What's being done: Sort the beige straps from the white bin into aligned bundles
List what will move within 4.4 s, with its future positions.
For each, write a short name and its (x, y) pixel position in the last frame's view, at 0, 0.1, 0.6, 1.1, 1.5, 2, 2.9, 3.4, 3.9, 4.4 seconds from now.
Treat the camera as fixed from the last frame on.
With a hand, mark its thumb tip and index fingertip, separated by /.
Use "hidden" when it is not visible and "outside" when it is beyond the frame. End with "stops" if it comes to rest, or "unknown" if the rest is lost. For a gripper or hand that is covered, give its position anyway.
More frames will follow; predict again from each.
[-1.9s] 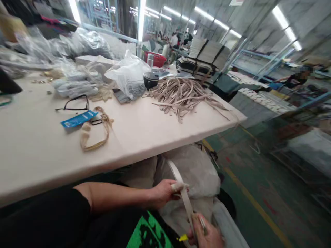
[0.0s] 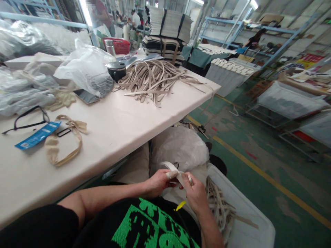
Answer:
beige strap: (179, 176) (176, 175) (191, 175) (186, 217) (183, 179) (190, 179) (199, 184) (227, 221) outside outside
slim metal tool: (190, 180) (197, 180) (201, 183) (250, 216) (202, 171) (201, 171) (220, 183) outside outside outside
left hand: (177, 171)/(181, 178) (176, 170)/(179, 176) (174, 171)/(181, 190) (171, 158)/(170, 155) (188, 170)/(192, 162) (194, 167)/(197, 168) (204, 185)/(201, 187) (189, 203)/(193, 193) (171, 190)/(173, 183) (169, 189)/(170, 183)
right hand: (185, 175)/(183, 182) (188, 173)/(184, 177) (186, 178)/(184, 178) (227, 197)/(221, 203) (193, 164)/(188, 168) (197, 164)/(190, 168) (212, 174)/(206, 176) (298, 247)/(285, 243) outside outside

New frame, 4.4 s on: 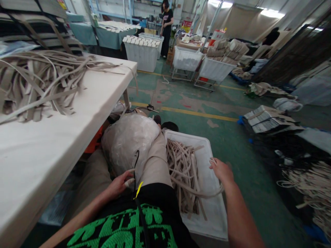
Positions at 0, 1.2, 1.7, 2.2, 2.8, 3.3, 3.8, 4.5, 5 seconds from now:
bundle of beige straps: hidden (121, 178) (116, 182) (124, 181) (112, 180) (119, 177) (118, 182) (127, 166) (151, 156)
slim metal tool: (214, 162) hidden hidden hidden hidden hidden hidden hidden (147, 156)
left hand: (133, 180)/(134, 173) (125, 169)/(125, 172) (120, 172)/(120, 173) (122, 169)/(127, 171) (127, 179)/(134, 167) (112, 176)/(119, 168) (123, 181)/(128, 172) (126, 167)/(131, 172) (122, 148)/(120, 146)
right hand: (211, 161)/(210, 159) (174, 146)/(173, 147) (175, 168)/(177, 167) unknown

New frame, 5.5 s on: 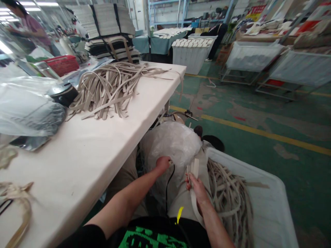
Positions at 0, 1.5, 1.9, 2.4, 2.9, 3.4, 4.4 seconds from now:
bundle of beige straps: (194, 183) (185, 175) (190, 161) (184, 155) (199, 146) (194, 139) (170, 187)
clear plastic sleeve: hidden (172, 164) (176, 162) (169, 167) (164, 165) (163, 166) (151, 174)
slim metal tool: (188, 176) hidden hidden hidden (194, 132) (188, 125) hidden
left hand: (171, 162)/(171, 163) (175, 172)/(171, 172) (175, 186)/(174, 181) (162, 181)/(168, 182) (134, 192)/(136, 197) (136, 210)/(134, 212) (150, 168)/(153, 172)
right hand: (190, 172)/(186, 174) (178, 173)/(176, 174) (179, 158)/(175, 159) (170, 147)/(169, 148) (192, 131)/(192, 131) (187, 124)/(185, 125) (165, 193)/(169, 202)

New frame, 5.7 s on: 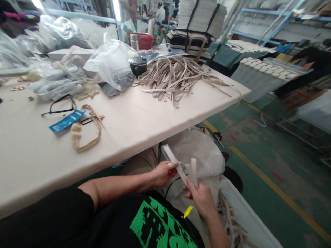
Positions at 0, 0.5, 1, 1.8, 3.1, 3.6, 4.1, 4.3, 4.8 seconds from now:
bundle of beige straps: (188, 179) (197, 188) (199, 186) (197, 185) (193, 184) (189, 217) (220, 200) (231, 206) (252, 218)
clear plastic sleeve: (168, 152) (169, 154) (170, 156) (172, 155) (180, 167) (180, 182) (205, 191) (213, 199) (233, 210)
left hand: (178, 161)/(178, 163) (179, 161)/(180, 163) (186, 167)/(187, 170) (184, 163)/(185, 165) (181, 167)/(187, 173) (185, 160)/(185, 158) (202, 204)/(198, 207) (200, 206)/(195, 211) (225, 221)/(218, 222)
right hand: (189, 179)/(186, 187) (195, 185)/(194, 196) (195, 185)/(195, 196) (194, 182)/(193, 192) (195, 188)/(190, 182) unknown

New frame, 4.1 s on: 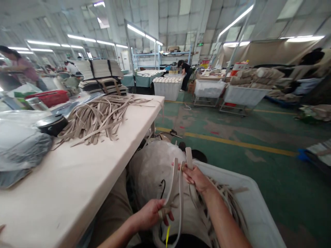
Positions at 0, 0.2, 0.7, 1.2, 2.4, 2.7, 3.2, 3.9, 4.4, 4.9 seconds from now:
bundle of beige straps: (182, 189) (186, 188) (196, 184) (288, 230) hidden hidden hidden hidden (161, 177) (168, 166)
clear plastic sleeve: (171, 193) (174, 195) (186, 190) (242, 218) hidden hidden hidden hidden hidden hidden
clear plastic sleeve: hidden hidden hidden hidden hidden hidden hidden (149, 180) (153, 186) (156, 187)
slim metal tool: hidden hidden hidden hidden (172, 202) (177, 195) (180, 193) (179, 190) hidden hidden
left hand: (172, 209)/(175, 213) (172, 212)/(175, 220) (188, 205)/(188, 210) (169, 204)/(170, 197) (151, 195)/(150, 195) (150, 196)/(149, 199) (159, 186)/(158, 182) (150, 177)/(151, 180) (152, 191)/(153, 191) (153, 205)/(152, 206)

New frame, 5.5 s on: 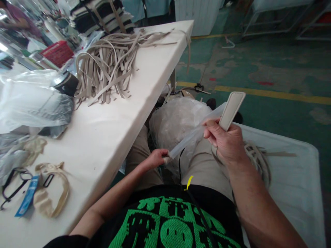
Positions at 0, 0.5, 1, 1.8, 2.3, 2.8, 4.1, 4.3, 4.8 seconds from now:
bundle of beige straps: (228, 118) (258, 102) (230, 105) (176, 169) (176, 168) (175, 164) (182, 166) (174, 162) (175, 165)
clear plastic sleeve: (192, 136) (203, 129) (184, 139) (162, 149) (161, 149) (161, 148) (156, 146) (155, 145) (147, 149)
left hand: (170, 160)/(170, 160) (170, 172)/(170, 171) (175, 173)/(172, 177) (165, 145)/(165, 149) (162, 145)/(164, 149) (162, 144)/(165, 147) (163, 149)/(165, 152) (162, 149)/(165, 152) (152, 153)/(160, 153)
right hand: (208, 121)/(205, 124) (245, 90)/(243, 96) (229, 92)/(216, 100) (171, 173)/(175, 182) (170, 174)/(174, 181) (171, 169)/(174, 177) (182, 167)/(187, 173) (175, 163)/(181, 170) (176, 166)/(187, 174)

